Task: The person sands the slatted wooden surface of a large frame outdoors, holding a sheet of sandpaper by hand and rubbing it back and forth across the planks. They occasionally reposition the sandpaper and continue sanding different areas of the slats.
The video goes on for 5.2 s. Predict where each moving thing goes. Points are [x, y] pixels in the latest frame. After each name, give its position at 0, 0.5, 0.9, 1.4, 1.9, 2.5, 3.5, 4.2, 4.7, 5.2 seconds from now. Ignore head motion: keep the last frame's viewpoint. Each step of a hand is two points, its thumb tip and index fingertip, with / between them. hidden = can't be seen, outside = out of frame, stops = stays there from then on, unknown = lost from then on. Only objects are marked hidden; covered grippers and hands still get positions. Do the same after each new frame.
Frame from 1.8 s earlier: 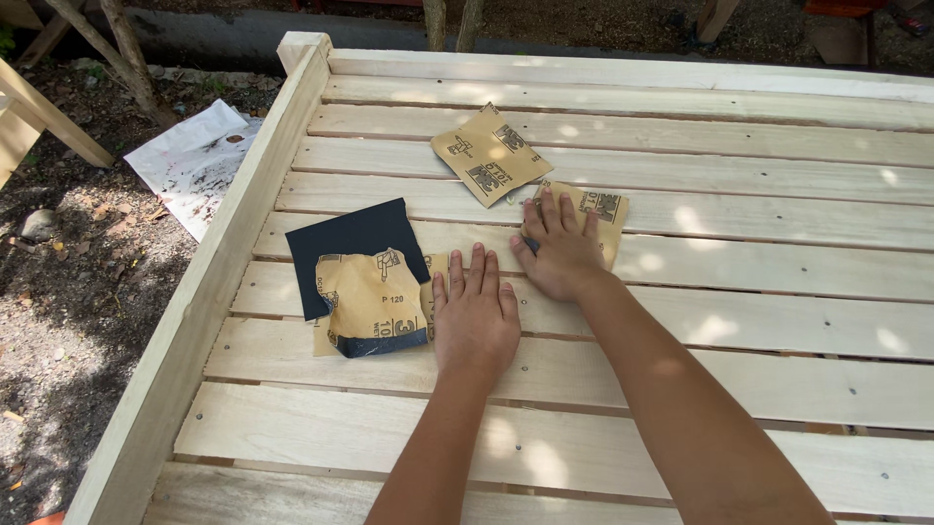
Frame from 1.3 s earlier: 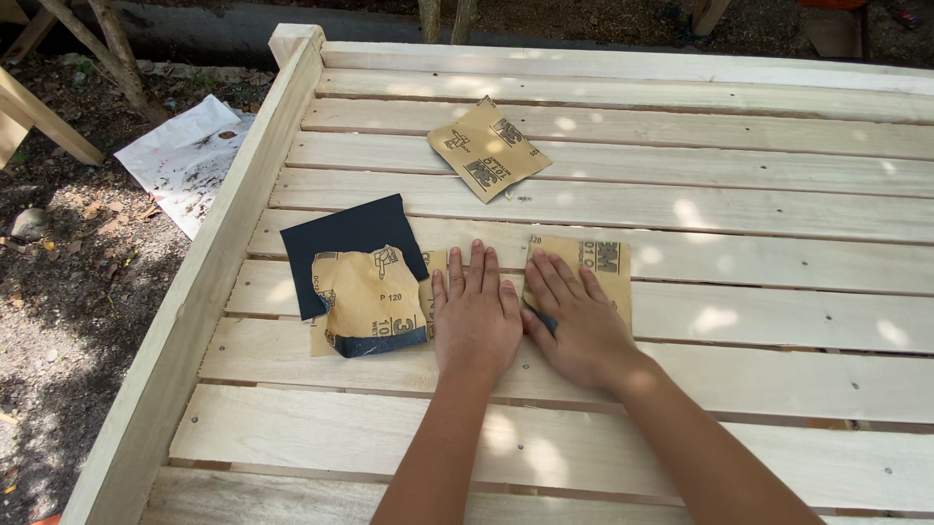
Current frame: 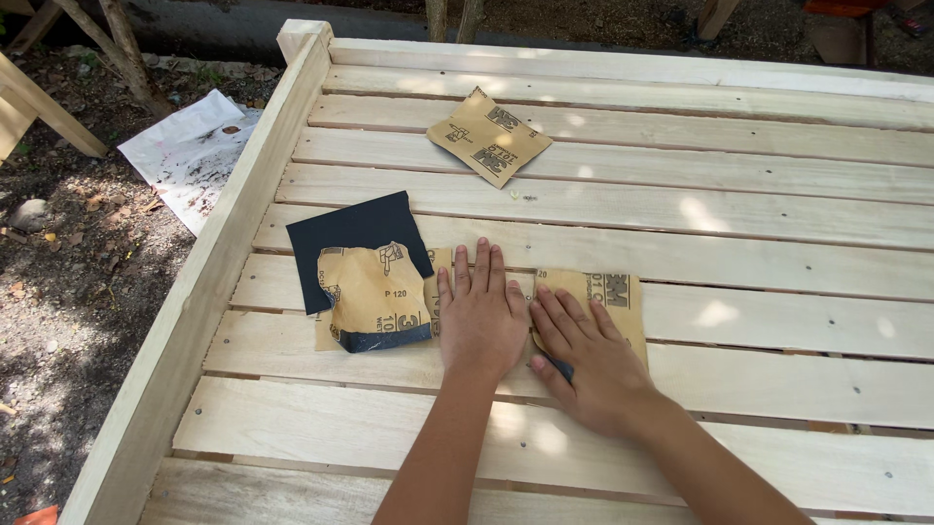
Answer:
tan sandpaper sheet with a folded dark edge: [590, 321] [588, 327] [591, 213] [621, 331] [630, 319] [610, 220] [672, 253] [618, 249] [737, 258] [534, 237]
left hand: [513, 286]/[492, 248] [511, 282]/[492, 244] [509, 283]/[492, 246] [510, 287]/[490, 248] [509, 285]/[492, 246] [508, 286]/[491, 246] [504, 285]/[487, 248] [501, 282]/[480, 244] [493, 281]/[470, 241] [486, 279]/[464, 240]
right hand: [535, 359]/[534, 300] [533, 368]/[536, 306] [524, 222]/[537, 183] [568, 365]/[566, 304] [572, 351]/[579, 295] [541, 226]/[557, 185] [660, 296]/[664, 278] [596, 287]/[595, 275] [705, 287]/[694, 279] [510, 278]/[507, 272]

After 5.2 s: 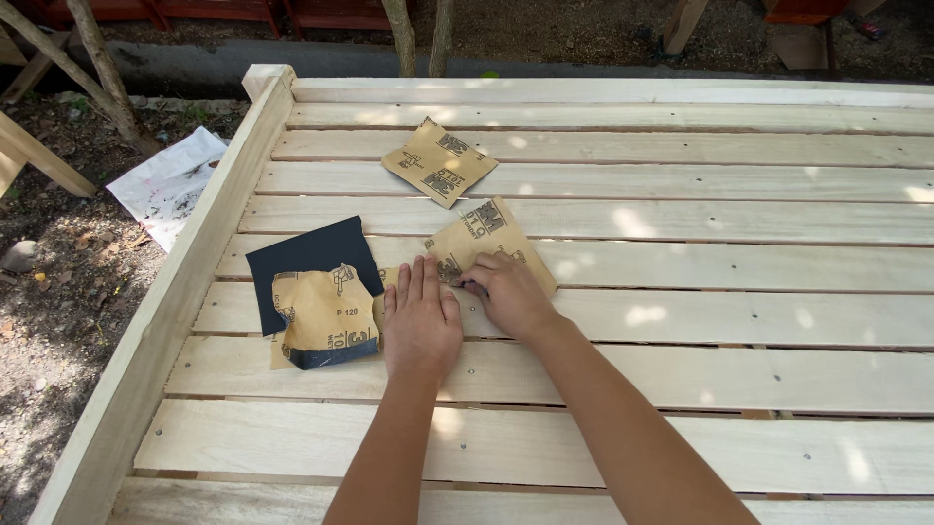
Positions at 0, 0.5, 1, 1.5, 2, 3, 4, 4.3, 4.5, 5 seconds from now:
tan sandpaper sheet with a folded dark edge: [489, 248] [645, 250] [705, 249] [548, 248] [613, 249] [662, 252] [772, 254] [761, 252] [598, 249] [715, 248]
left hand: [444, 290]/[423, 254] [441, 291]/[420, 255] [432, 292]/[413, 257] [479, 286]/[459, 253] [481, 287]/[459, 252] [475, 289]/[456, 253] [474, 288]/[454, 253] [472, 289]/[454, 255] [474, 289]/[456, 256] [436, 309]/[418, 271]
right hand: [469, 288]/[466, 282] [615, 292]/[610, 284] [683, 285]/[681, 278] [532, 293]/[532, 288] [599, 294]/[607, 289] [647, 291]/[652, 288] [744, 284]/[748, 280] [734, 283]/[733, 281] [581, 289]/[583, 286] [699, 285]/[704, 280]

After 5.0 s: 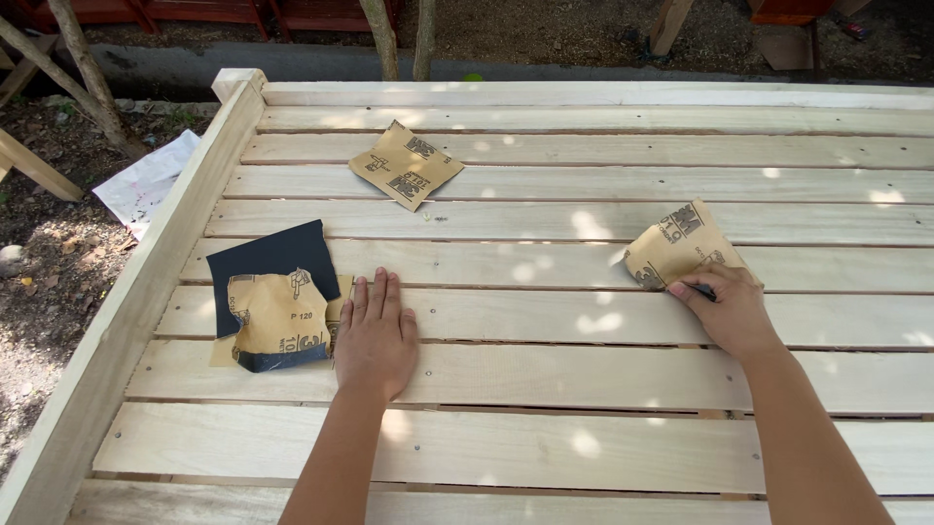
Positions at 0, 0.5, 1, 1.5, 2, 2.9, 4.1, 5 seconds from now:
tan sandpaper sheet with a folded dark edge: [686, 251] [497, 246] [486, 244] [449, 251] [444, 248] [565, 291] [512, 284] [699, 282]
left hand: [409, 313]/[393, 275] [405, 310]/[387, 273] [407, 308]/[389, 270] [404, 305]/[385, 268] [406, 307]/[387, 270] [425, 339]/[401, 302] [415, 329]/[386, 289] [459, 342]/[429, 300]
right hand: [670, 288]/[676, 283] [484, 287]/[489, 282] [479, 282]/[482, 278] [435, 296]/[441, 285] [440, 286]/[428, 278] [546, 347]/[538, 330] [495, 333]/[496, 326] [674, 322]/[677, 312]

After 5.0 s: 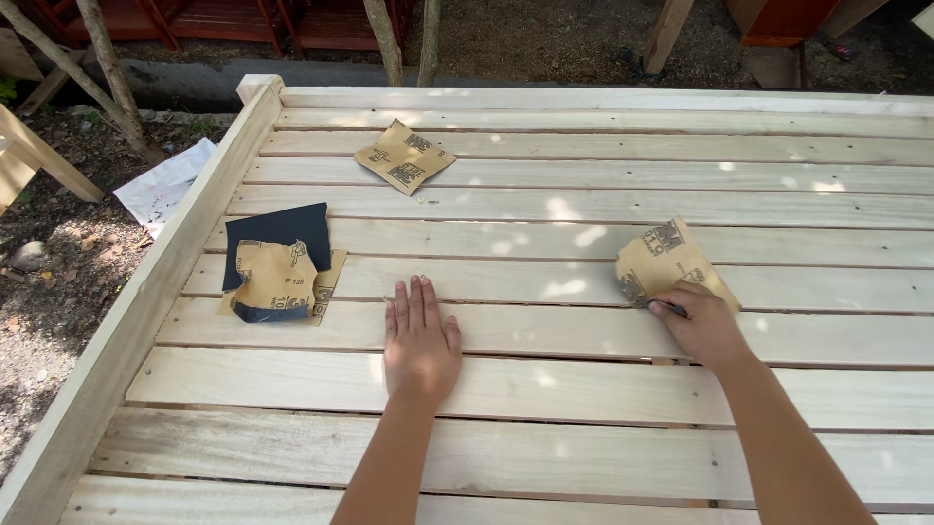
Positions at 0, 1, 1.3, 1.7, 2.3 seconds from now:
tan sandpaper sheet with a folded dark edge: [670, 268] [611, 261] [616, 262] [669, 265] [586, 263]
left hand: [451, 319]/[424, 282] [507, 313]/[484, 274] stops
right hand: [648, 305]/[652, 297] [596, 303]/[596, 297] [595, 306]/[595, 299] [641, 303]/[643, 297] [575, 308]/[577, 300]

